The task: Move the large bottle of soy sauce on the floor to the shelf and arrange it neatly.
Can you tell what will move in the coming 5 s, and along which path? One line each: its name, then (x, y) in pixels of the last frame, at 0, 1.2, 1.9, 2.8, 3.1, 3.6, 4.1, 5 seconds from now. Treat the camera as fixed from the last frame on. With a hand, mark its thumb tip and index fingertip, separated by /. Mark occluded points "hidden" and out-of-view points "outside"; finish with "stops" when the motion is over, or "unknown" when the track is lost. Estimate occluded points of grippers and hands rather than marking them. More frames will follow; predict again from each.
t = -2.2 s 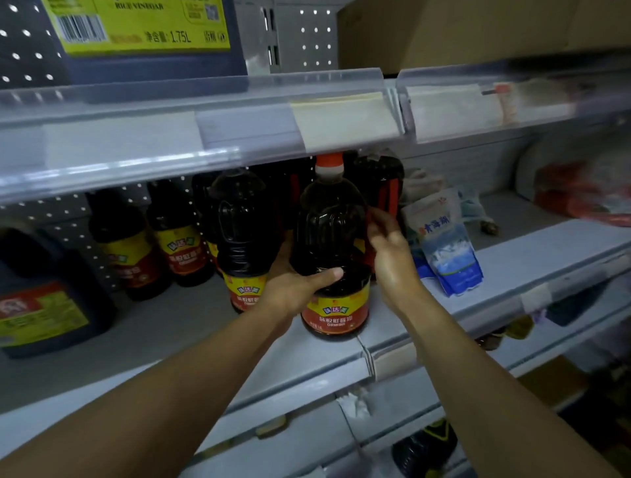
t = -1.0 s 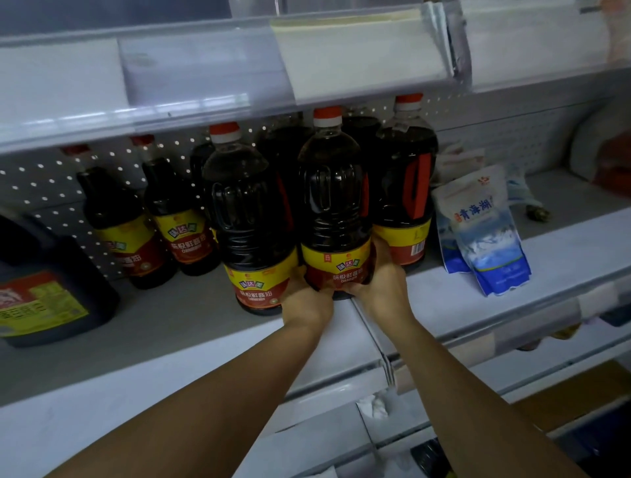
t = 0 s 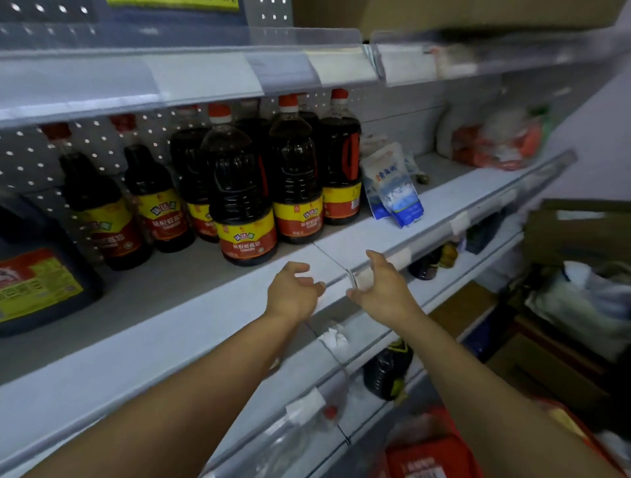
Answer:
left hand: (323, 284)/(312, 269) outside outside outside outside outside outside unknown
right hand: (345, 289)/(365, 249) outside outside outside outside outside outside outside

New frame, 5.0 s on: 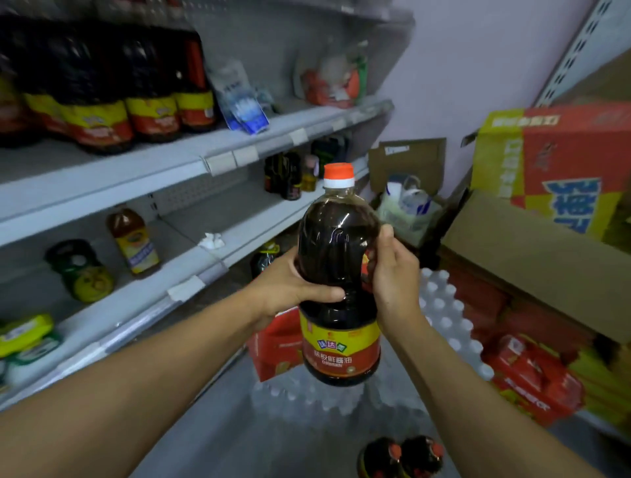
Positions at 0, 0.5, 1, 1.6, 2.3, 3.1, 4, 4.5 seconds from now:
large red-capped soy sauce bottle: (339, 281) (210, 151) (191, 81) (205, 66) (213, 73) stops
left hand: (346, 302)/(337, 253) (226, 177)/(232, 147) (205, 106)/(200, 77) (214, 69)/(204, 63) (215, 105)/(203, 97) (224, 108)/(217, 98) (122, 112)/(96, 113) (109, 122)/(54, 106)
right hand: (382, 224)/(355, 243) (267, 113)/(245, 136) (234, 53)/(219, 76) (230, 43)/(218, 58) (229, 105)/(234, 90) (222, 135)/(231, 98) (154, 124)/(169, 101) (152, 135)/(170, 111)

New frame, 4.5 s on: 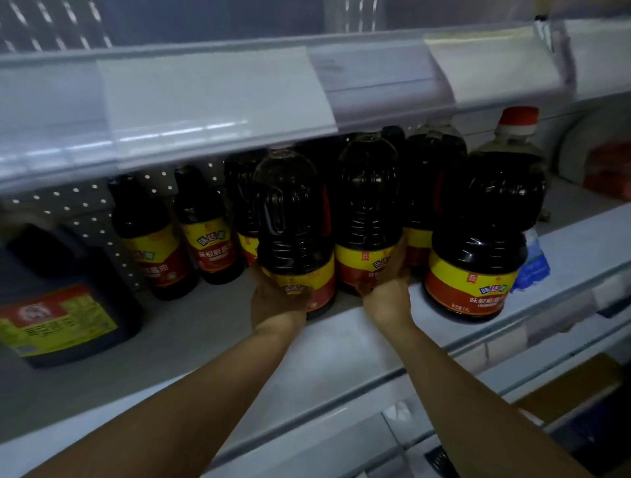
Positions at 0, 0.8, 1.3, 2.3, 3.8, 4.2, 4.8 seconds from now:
left hand: (311, 285)/(258, 258) (321, 302)/(284, 294) outside/(417, 446) unknown
right hand: (357, 285)/(388, 247) (365, 315)/(413, 264) outside unknown

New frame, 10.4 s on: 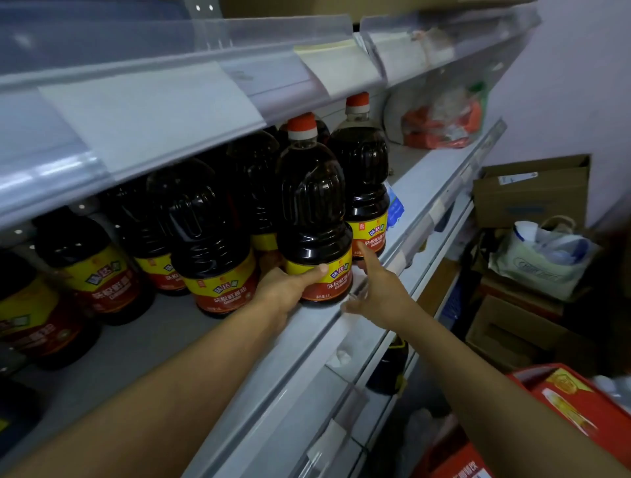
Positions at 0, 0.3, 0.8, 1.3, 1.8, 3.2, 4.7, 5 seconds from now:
left hand: (328, 264)/(305, 254) (351, 310)/(331, 304) outside/(523, 477) outside outside outside outside outside
right hand: (337, 305)/(350, 240) (360, 319)/(392, 265) outside outside outside outside outside outside

